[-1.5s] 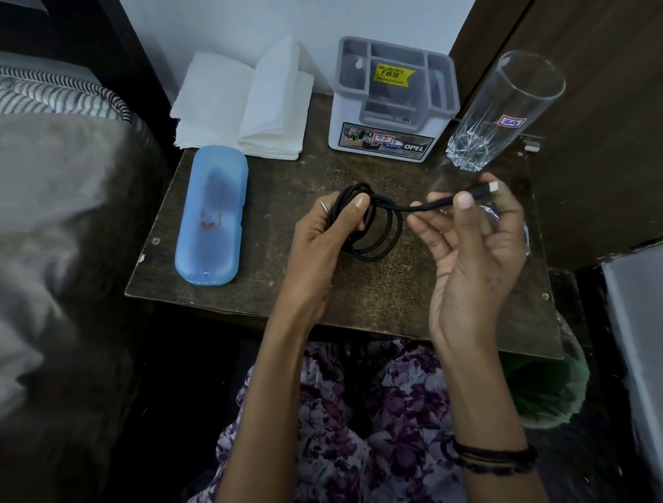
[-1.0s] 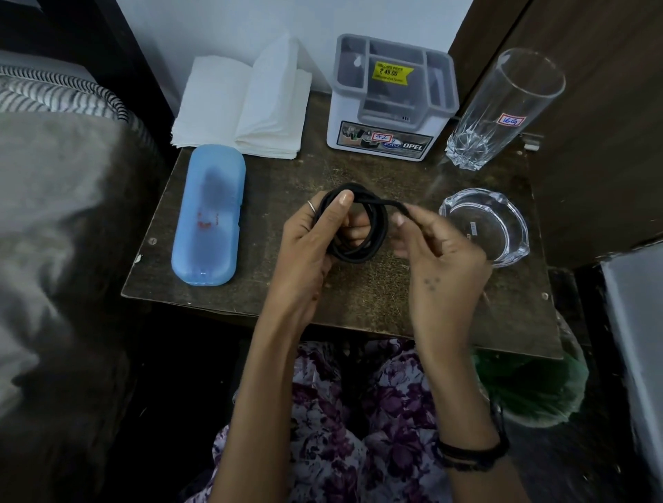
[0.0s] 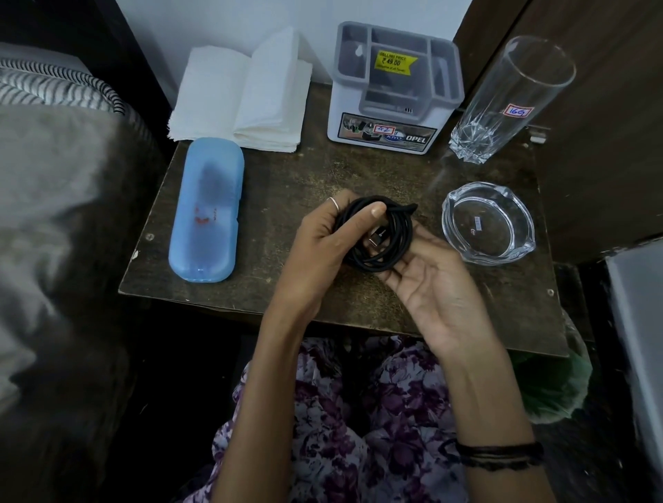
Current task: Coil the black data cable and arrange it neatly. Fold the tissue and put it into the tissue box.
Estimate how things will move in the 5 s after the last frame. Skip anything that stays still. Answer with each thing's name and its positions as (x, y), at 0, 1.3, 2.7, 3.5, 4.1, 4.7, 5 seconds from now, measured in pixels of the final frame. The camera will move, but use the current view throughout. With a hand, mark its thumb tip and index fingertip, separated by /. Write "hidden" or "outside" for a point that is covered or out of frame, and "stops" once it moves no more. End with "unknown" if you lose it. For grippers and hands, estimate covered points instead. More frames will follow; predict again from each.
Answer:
black data cable: (377, 233) (358, 214) (332, 211) (324, 214) (303, 212) (290, 202) (290, 202)
white paper tissues: (209, 95) (209, 95) (209, 95) (209, 95) (209, 95) (216, 89) (211, 73)
left hand: (378, 207)/(374, 227) (357, 194)/(360, 209) (315, 179)/(328, 206) (316, 199)/(302, 172) (279, 196)/(286, 174) (222, 123)/(188, 127) (204, 95)/(186, 85)
right hand: (389, 230)/(379, 215) (375, 222)/(376, 205) (344, 233)/(355, 228) (345, 213)/(344, 205) (322, 184)/(324, 188) (272, 109)/(308, 88) (250, 108)/(284, 84)

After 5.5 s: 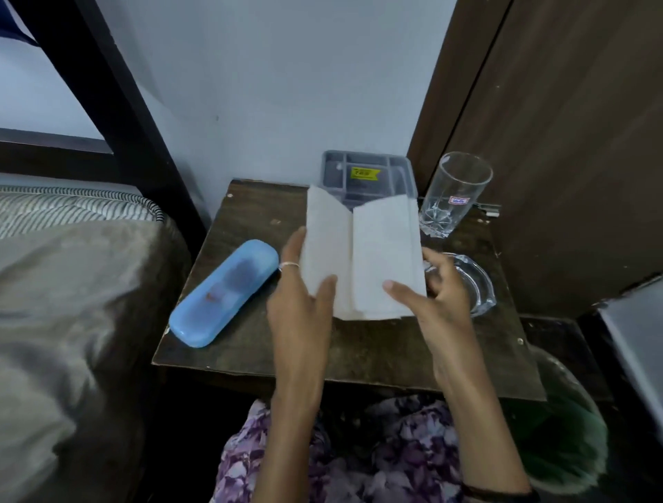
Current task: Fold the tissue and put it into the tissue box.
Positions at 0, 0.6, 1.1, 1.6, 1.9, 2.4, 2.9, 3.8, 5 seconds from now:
white paper tissues: (381, 254) (379, 282) (378, 278) (382, 275) (383, 282) (383, 274) (371, 265) (389, 263) (379, 125)
white paper tissues: (331, 254) (339, 281) (327, 265) (333, 269) (369, 294) stops
left hand: (330, 271)/(304, 222) (338, 295)/(312, 257) (349, 282)/(329, 284) (351, 289)/(357, 295) (312, 331)/(325, 279) (375, 296)/(365, 278) (365, 298)/(359, 272) (361, 303)/(373, 253) (345, 177)/(347, 169)
right hand: (382, 279)/(411, 243) (376, 305)/(414, 265) (380, 285)/(401, 262) (376, 292)/(393, 269) (395, 299)/(407, 268) (399, 300)/(400, 270) (379, 289)/(392, 265) (398, 304)/(399, 267) (383, 170)/(388, 164)

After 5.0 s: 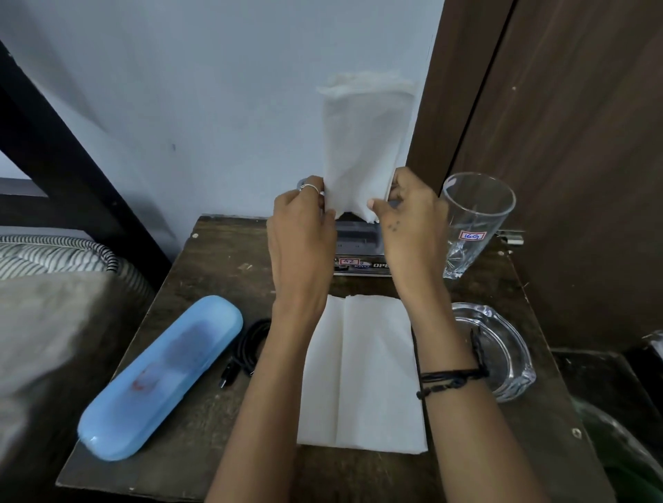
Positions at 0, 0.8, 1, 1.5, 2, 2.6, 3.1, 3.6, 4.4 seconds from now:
white paper tissues: (363, 145) (367, 155) (362, 157) (360, 165) (355, 178) (354, 185) stops
white paper tissues: (360, 373) (360, 373) (360, 373) (360, 373) (360, 373) (360, 373) (338, 371) (379, 367) (377, 364)
left hand: (324, 212)/(326, 202) (324, 219)/(317, 193) (329, 217)/(320, 196) (327, 192)/(323, 186) (328, 192)/(324, 190) (314, 223)/(312, 213) (296, 314)/(278, 321) (323, 315)/(346, 312) (371, 354)/(349, 347)
right hand: (372, 200)/(378, 192) (379, 210)/(388, 174) (376, 210)/(386, 176) (383, 190)/(391, 163) (376, 192)/(390, 165) (391, 212)/(399, 184) (374, 320)/(368, 335) (402, 307)/(390, 296) (385, 310)/(397, 334)

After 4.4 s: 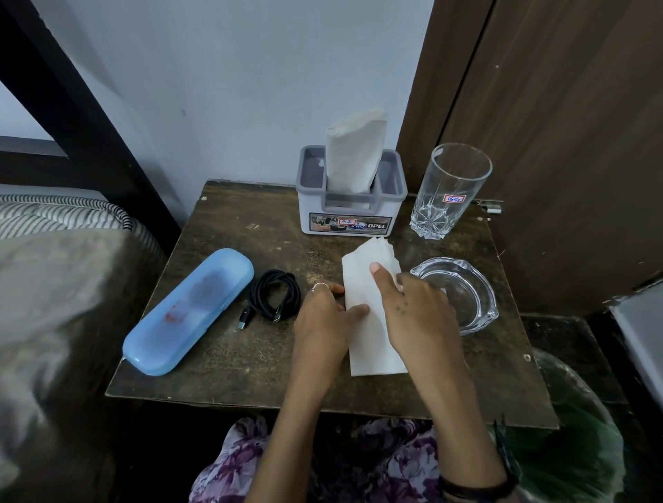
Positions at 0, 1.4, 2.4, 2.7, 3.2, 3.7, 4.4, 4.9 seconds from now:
white paper tissues: (370, 306) (348, 252) (358, 242) (361, 235) (373, 119) (350, 141) (353, 152) (354, 165)
left hand: (365, 299)/(346, 294) (332, 283)/(327, 229) (330, 283)/(325, 244) (320, 281)/(330, 266) (334, 176)/(332, 169) (317, 195)/(316, 173) (332, 180)/(323, 167) (335, 177)/(325, 166)
right hand: (379, 258)/(387, 282) (354, 289)/(354, 275) (361, 286)/(359, 280) (367, 281)/(367, 273) (379, 172)/(381, 155) (369, 181)/(372, 184) (360, 177)/(367, 165) (365, 171)/(370, 171)

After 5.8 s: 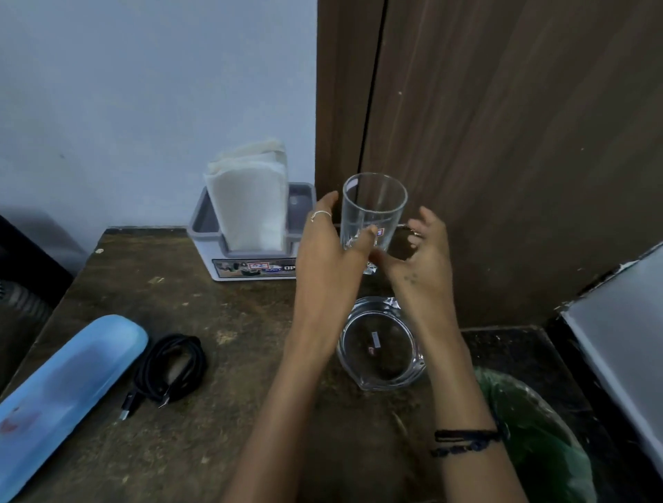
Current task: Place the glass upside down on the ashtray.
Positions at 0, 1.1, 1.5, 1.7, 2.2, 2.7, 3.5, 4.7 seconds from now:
tall clear drinking glass: (370, 221) (414, 273) (408, 300) (396, 301) (393, 310) (394, 314) (393, 311) (370, 216)
round glass ashtray: (380, 343) (380, 343) (380, 343) (380, 343) (380, 343) (380, 343) (383, 356) (364, 252)
left hand: (378, 226)/(343, 187) (449, 312)/(386, 228) (442, 341)/(376, 260) (428, 341)/(367, 266) (416, 352)/(362, 275) (416, 354)/(364, 281) (365, 382)/(351, 356) (346, 276)/(344, 256)
right hand: (361, 245)/(413, 207) (381, 320)/(432, 236) (374, 345)/(418, 282) (363, 344)/(407, 285) (364, 351)/(410, 294) (381, 360)/(404, 293) (413, 365)/(420, 311) (383, 266)/(401, 243)

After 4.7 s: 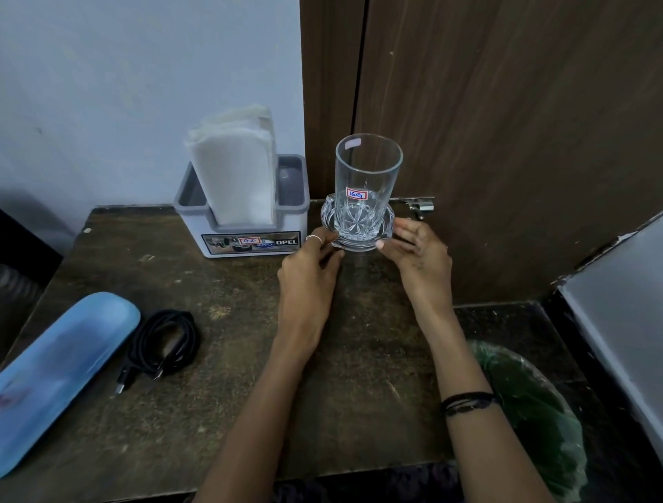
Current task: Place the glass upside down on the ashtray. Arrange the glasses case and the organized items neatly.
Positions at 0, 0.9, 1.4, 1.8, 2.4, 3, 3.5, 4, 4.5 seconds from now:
black data cable: (164, 343) (164, 343) (164, 343) (161, 338) (155, 248) (158, 225) stops
blue plastic glasses case: (52, 371) (52, 371) (52, 371) (52, 371) (52, 371) (52, 371) (52, 371) (79, 286) (80, 241)
left hand: (340, 251)/(337, 231) (337, 257)/(336, 225) (259, 287)/(267, 270) (139, 394)/(145, 365) (138, 284)/(143, 261) (166, 253)/(159, 225) (15, 384)/(12, 336) (50, 297)/(33, 300) (60, 274)/(35, 251)
right hand: (377, 240)/(396, 216) (375, 235)/(392, 212) (266, 265)/(271, 270) (134, 380)/(149, 339) (152, 277)/(148, 266) (173, 254)/(161, 217) outside/(23, 333) (43, 357)/(70, 262) (56, 286)/(92, 246)

